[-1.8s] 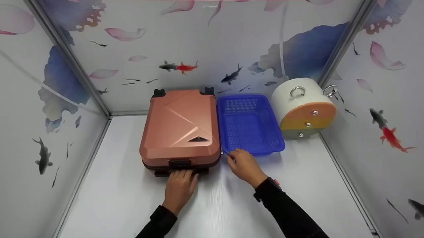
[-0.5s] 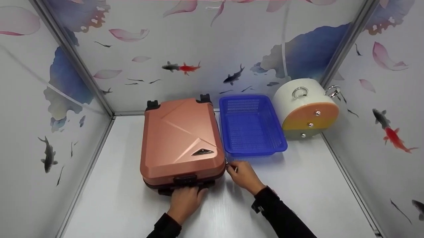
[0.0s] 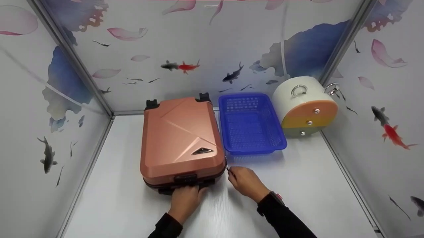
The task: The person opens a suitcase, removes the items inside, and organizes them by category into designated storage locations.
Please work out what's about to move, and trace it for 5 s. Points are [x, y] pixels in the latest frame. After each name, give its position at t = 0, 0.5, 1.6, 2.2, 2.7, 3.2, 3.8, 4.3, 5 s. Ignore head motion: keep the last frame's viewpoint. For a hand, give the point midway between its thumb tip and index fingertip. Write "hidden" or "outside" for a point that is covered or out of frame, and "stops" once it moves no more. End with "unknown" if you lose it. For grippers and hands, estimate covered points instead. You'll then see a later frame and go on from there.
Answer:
left hand: [204, 194] [204, 193] [212, 185] [206, 188] [181, 194] [156, 195] [140, 169] [174, 165] [161, 147]
right hand: [235, 177] [219, 188] [224, 173] [203, 160] [203, 161] [204, 160] [206, 161] [208, 161] [200, 170]

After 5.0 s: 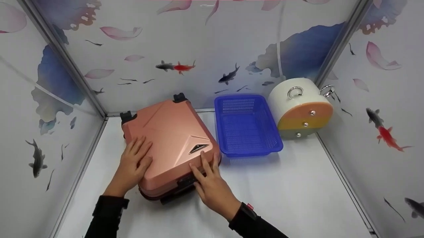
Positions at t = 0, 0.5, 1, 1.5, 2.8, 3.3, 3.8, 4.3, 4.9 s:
rose-gold hard-shell suitcase: [170, 146] [164, 146] [164, 144] [159, 142] stops
left hand: [156, 150] [156, 154] [137, 140] [148, 154] [155, 188] [120, 185] [112, 180] [137, 159] [149, 156]
right hand: [196, 173] [199, 164] [178, 179] [195, 151] [191, 155] [192, 155] [192, 155] [195, 150] [186, 162]

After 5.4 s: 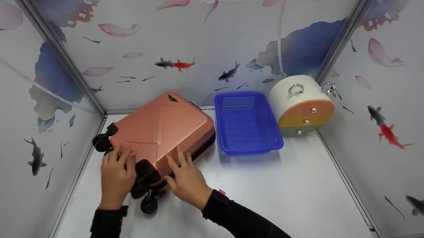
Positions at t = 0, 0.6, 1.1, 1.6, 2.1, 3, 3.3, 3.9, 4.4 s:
left hand: [140, 152] [145, 159] [129, 149] [136, 154] [140, 156] stops
right hand: [171, 164] [175, 159] [178, 158] [187, 148] [205, 150] [202, 176] [200, 181] [168, 195] [168, 175]

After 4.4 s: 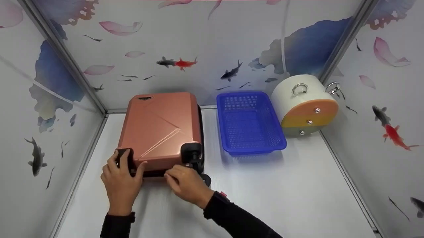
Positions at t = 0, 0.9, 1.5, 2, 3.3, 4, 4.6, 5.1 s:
rose-gold hard-shell suitcase: [161, 134] [161, 134] [161, 134] [161, 135] [162, 134] [163, 133] [174, 130] [174, 128]
left hand: [142, 157] [173, 179] [167, 182] [131, 183] [111, 160] [154, 159] [166, 151] [167, 151]
right hand: [170, 175] [183, 149] [185, 150] [186, 149] [204, 143] [207, 153] [217, 151] [217, 150]

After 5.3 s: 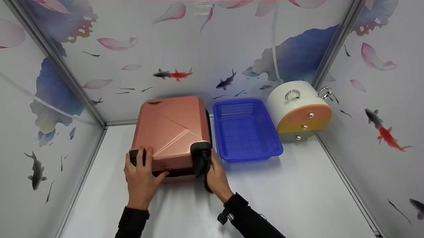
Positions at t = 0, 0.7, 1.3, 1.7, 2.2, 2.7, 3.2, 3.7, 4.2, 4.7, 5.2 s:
rose-gold hard-shell suitcase: [171, 138] [171, 136] [158, 135] [140, 138] [138, 142] [139, 145] [141, 148] [140, 149] [140, 149] [140, 149] [140, 153]
left hand: [164, 161] [164, 159] [132, 151] [111, 156] [102, 168] [106, 173] [111, 177] [111, 175] [178, 170] [184, 176] [185, 182]
right hand: [215, 156] [214, 155] [210, 163] [213, 161] [213, 161] [214, 160] [215, 160] [217, 163] [240, 158] [235, 160] [237, 168]

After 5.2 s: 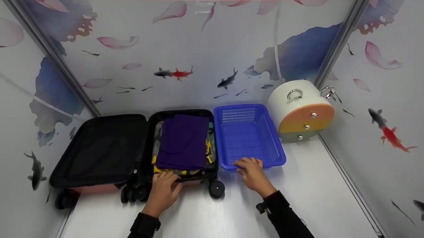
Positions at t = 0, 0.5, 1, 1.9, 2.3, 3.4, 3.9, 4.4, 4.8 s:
blue plastic basket: [248, 136] [250, 140] [252, 146] stops
folded purple cloth: [183, 142] [183, 142] [183, 142] [183, 142] [180, 153] [184, 155] [192, 153] [221, 141] [239, 142]
left hand: [186, 182] [187, 187] [188, 192] [172, 149] [169, 147] [176, 146] [192, 143] [220, 138] [236, 141]
right hand: [238, 168] [239, 174] [240, 180] [218, 147] [209, 146] [207, 149] [214, 142] [245, 130] [263, 131]

